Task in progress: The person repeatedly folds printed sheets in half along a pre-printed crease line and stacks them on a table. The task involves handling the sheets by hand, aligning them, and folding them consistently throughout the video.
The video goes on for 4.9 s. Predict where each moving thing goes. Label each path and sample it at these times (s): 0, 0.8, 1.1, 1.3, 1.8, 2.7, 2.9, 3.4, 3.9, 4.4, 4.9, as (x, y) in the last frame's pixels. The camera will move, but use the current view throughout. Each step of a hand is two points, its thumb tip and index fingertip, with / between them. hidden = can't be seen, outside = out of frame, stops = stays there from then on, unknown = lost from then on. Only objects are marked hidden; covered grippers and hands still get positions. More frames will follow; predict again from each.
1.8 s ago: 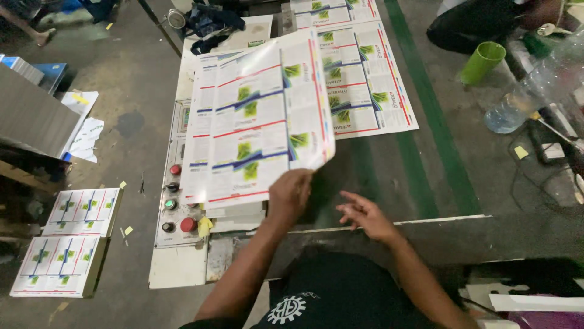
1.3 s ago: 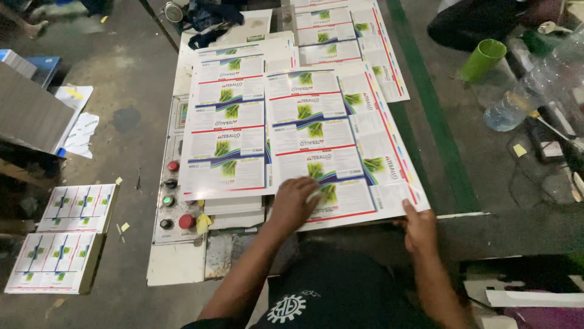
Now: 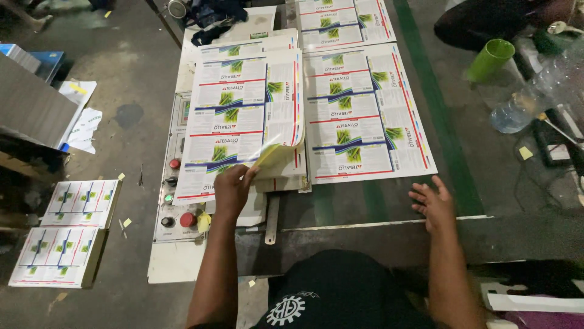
printed carton sheet: (242, 126) (330, 161) (359, 154) (393, 150) (399, 162) (375, 52) stops
printed carton sheet: hidden (243, 142) (243, 142) (265, 135) (267, 127) (277, 137) (320, 147) (371, 161) (409, 168) (393, 159) (369, 53)
printed carton sheet: hidden hidden hidden hidden hidden (239, 109) (239, 109) (239, 109) (257, 113) (259, 116) (272, 150)
left hand: (257, 169)/(249, 175) (352, 215)/(348, 202) (324, 198)/(318, 182) (307, 193)/(291, 170) (268, 195)/(266, 177) (294, 193)/(299, 181) (336, 212)/(341, 197) (294, 182)/(290, 165) (273, 174)/(270, 167) (264, 158)/(262, 158) (311, 201)/(310, 197)
right hand: (424, 185)/(435, 177) (357, 205)/(346, 203) (403, 205)/(401, 200) (435, 213)/(434, 206) (444, 223)/(439, 219) (383, 203)/(380, 193) (364, 208)/(357, 200) (423, 210)/(422, 202) (454, 227)/(455, 219) (427, 212)/(428, 206) (405, 208)/(403, 200)

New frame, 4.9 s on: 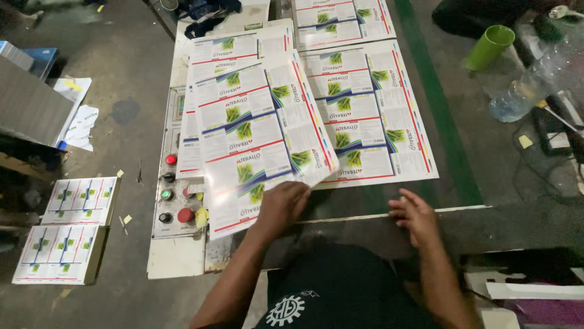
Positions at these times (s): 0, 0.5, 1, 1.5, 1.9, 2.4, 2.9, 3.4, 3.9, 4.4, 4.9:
printed carton sheet: (262, 142) (304, 153) (374, 153) (394, 156) (385, 153) (376, 124) (361, 41) stops
printed carton sheet: (224, 57) (224, 57) (224, 57) (257, 101) (260, 106) (268, 134) (316, 156) (370, 150) (399, 156) (394, 152) (360, 39)
printed carton sheet: hidden hidden hidden hidden hidden (239, 93) (239, 93) (239, 93) (254, 102) (253, 98) (267, 127)
left hand: (307, 194)/(306, 189) (345, 215)/(344, 203) (279, 171)/(268, 149) (267, 159)/(267, 156) (262, 153)/(259, 154) (295, 175)/(292, 173) (358, 220)/(355, 213) (292, 168)/(288, 159) (276, 166)/(272, 159) (257, 137)/(255, 137) (292, 168)/(287, 169)
right hand: (403, 200)/(402, 191) (377, 205)/(372, 201) (438, 212)/(435, 207) (452, 224)/(450, 217) (441, 222)/(438, 216) (426, 189)/(425, 179) (364, 212)/(355, 210) (422, 210)/(418, 203) (453, 225)/(450, 220) (437, 221)/(435, 216) (419, 198)/(420, 190)

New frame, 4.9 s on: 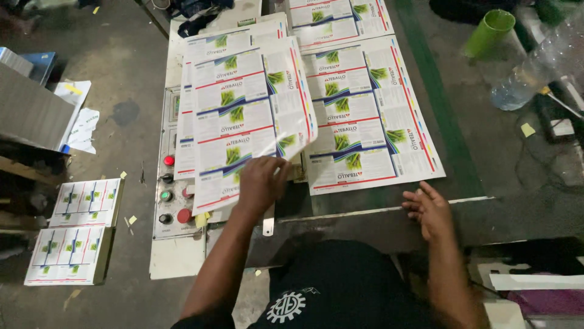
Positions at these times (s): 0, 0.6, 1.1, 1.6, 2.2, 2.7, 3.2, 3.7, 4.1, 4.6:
printed carton sheet: (250, 125) (301, 151) (372, 154) (390, 152) (375, 139) (342, 31) stops
printed carton sheet: (219, 46) (219, 46) (219, 46) (236, 101) (232, 99) (218, 102) (289, 146) (357, 146) (390, 151) (378, 145)
printed carton sheet: hidden hidden hidden hidden hidden hidden (200, 130) (227, 120) (234, 115) (232, 108)
left hand: (289, 165)/(284, 167) (348, 210)/(344, 203) (275, 169)/(265, 148) (264, 152)/(262, 153) (253, 135)/(247, 137) (247, 128)/(243, 132) (355, 208)/(349, 195) (283, 174)/(276, 158) (274, 194)/(265, 156) (258, 161)/(257, 159)
right hand: (419, 191)/(420, 183) (372, 203)/(368, 199) (439, 208)/(436, 202) (457, 220)/(454, 215) (433, 194)/(430, 190) (425, 197)/(432, 187) (359, 193)/(351, 197) (430, 204)/(427, 197) (456, 215)/(455, 208) (439, 208)/(438, 201)

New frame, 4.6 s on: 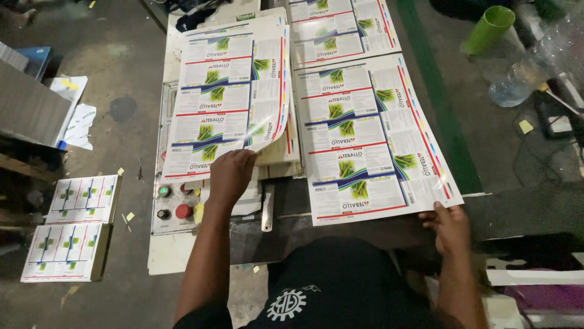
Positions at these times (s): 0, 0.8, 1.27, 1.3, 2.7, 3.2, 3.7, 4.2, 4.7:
printed carton sheet: (376, 142) (352, 79) (352, 79) (352, 79) (352, 79) (352, 79) (352, 79) hidden hidden
printed carton sheet: (228, 105) (264, 139) (302, 146) (309, 147) (373, 136) (329, 25) stops
printed carton sheet: hidden (202, 93) (202, 93) (202, 93) (235, 105) (249, 129) (292, 149) (367, 149) (389, 148)
printed carton sheet: hidden hidden hidden hidden hidden (214, 87) (214, 87) (214, 87) (233, 92)
left hand: (255, 158)/(254, 157) (328, 184)/(326, 180) (333, 198)/(331, 184) (328, 193)/(326, 178) (259, 139)/(256, 140) (304, 176)/(301, 175) (343, 207)/(341, 195) (276, 165)/(266, 141) (261, 140)/(260, 138)
right hand: (436, 203)/(435, 197) (369, 202)/(363, 192) (384, 197)/(378, 192) (388, 196)/(383, 191) (428, 191)/(426, 186) (400, 189)/(400, 180) (373, 200)/(368, 200) (438, 203)/(436, 195) (455, 214)/(453, 207)

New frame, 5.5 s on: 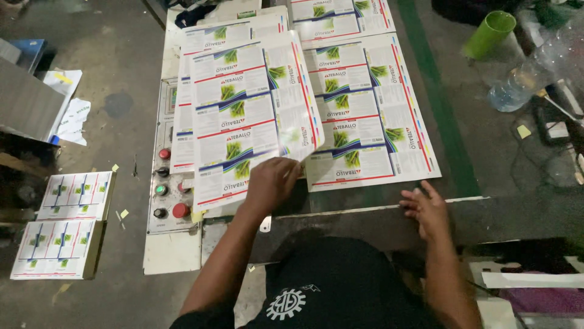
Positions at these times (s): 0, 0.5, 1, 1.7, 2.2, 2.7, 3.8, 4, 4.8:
printed carton sheet: (254, 123) (296, 150) (367, 145) (389, 151) (377, 135) (347, 33) stops
printed carton sheet: (217, 38) (217, 38) (217, 38) (234, 91) (245, 116) (267, 136) (382, 150) (390, 150) (375, 130)
printed carton sheet: hidden hidden hidden hidden hidden (195, 86) (195, 86) (235, 94) (241, 106)
left hand: (297, 168)/(294, 166) (355, 214)/(353, 201) (283, 157)/(275, 140) (258, 127)/(256, 129) (278, 148)/(277, 149) (321, 180)/(319, 179) (278, 161)/(267, 139) (278, 159)/(270, 143) (272, 141)/(271, 142)
right hand: (416, 189)/(424, 182) (367, 206)/(362, 201) (437, 202)/(434, 195) (455, 217)/(452, 211) (433, 194)/(429, 191) (394, 200)/(391, 190) (451, 211)/(448, 203) (458, 217)/(456, 209) (428, 188)/(425, 183)

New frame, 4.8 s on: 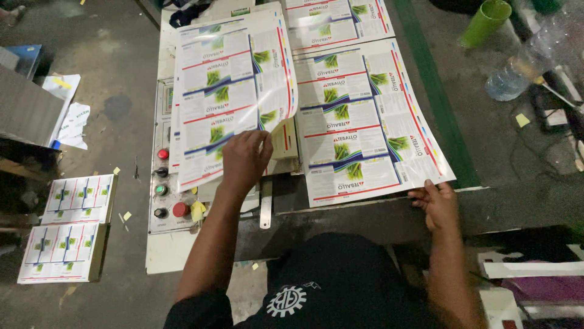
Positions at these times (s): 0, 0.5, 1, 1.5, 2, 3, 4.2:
printed carton sheet: (370, 123) (326, 25) (326, 25) (326, 25) (326, 25) (326, 25) hidden
printed carton sheet: (235, 102) (265, 137) (301, 148) (367, 144) (377, 146) (331, 21) (331, 21)
printed carton sheet: hidden (194, 87) (194, 87) (194, 87) (225, 94) (255, 140) (385, 144)
printed carton sheet: hidden hidden hidden hidden hidden (182, 89) (225, 91)
left hand: (268, 137)/(267, 138) (334, 185)/(332, 181) (324, 180)/(323, 173) (271, 161)/(259, 140) (251, 135)/(250, 134) (323, 182)/(320, 181) (269, 156)/(260, 140)
right hand: (427, 181)/(424, 176) (378, 196)/(370, 186) (394, 192)/(388, 186) (447, 202)/(442, 196) (457, 210)/(452, 202) (386, 196)/(380, 185) (457, 210)/(454, 202)

